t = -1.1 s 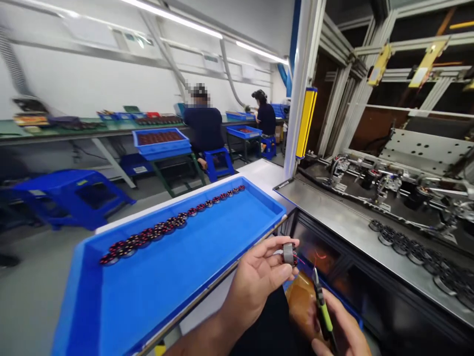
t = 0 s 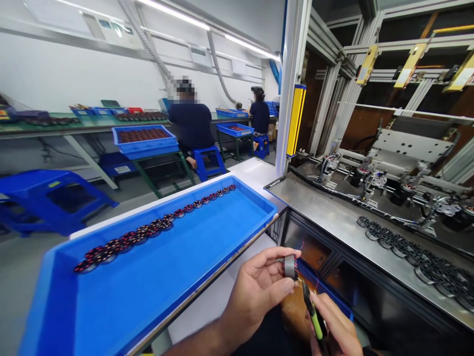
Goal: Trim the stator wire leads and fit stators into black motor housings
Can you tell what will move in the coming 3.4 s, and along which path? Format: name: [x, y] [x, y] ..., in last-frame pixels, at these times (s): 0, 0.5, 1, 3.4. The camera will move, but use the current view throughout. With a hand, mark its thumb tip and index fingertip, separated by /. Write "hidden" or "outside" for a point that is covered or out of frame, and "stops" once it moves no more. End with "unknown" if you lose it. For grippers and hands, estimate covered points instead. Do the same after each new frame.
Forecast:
small stator with red windings and metal ring: [290, 267] [291, 275] stops
left hand: [294, 282]/[296, 255] [288, 275]/[290, 266] [292, 282]/[296, 270] [288, 285]/[290, 269]

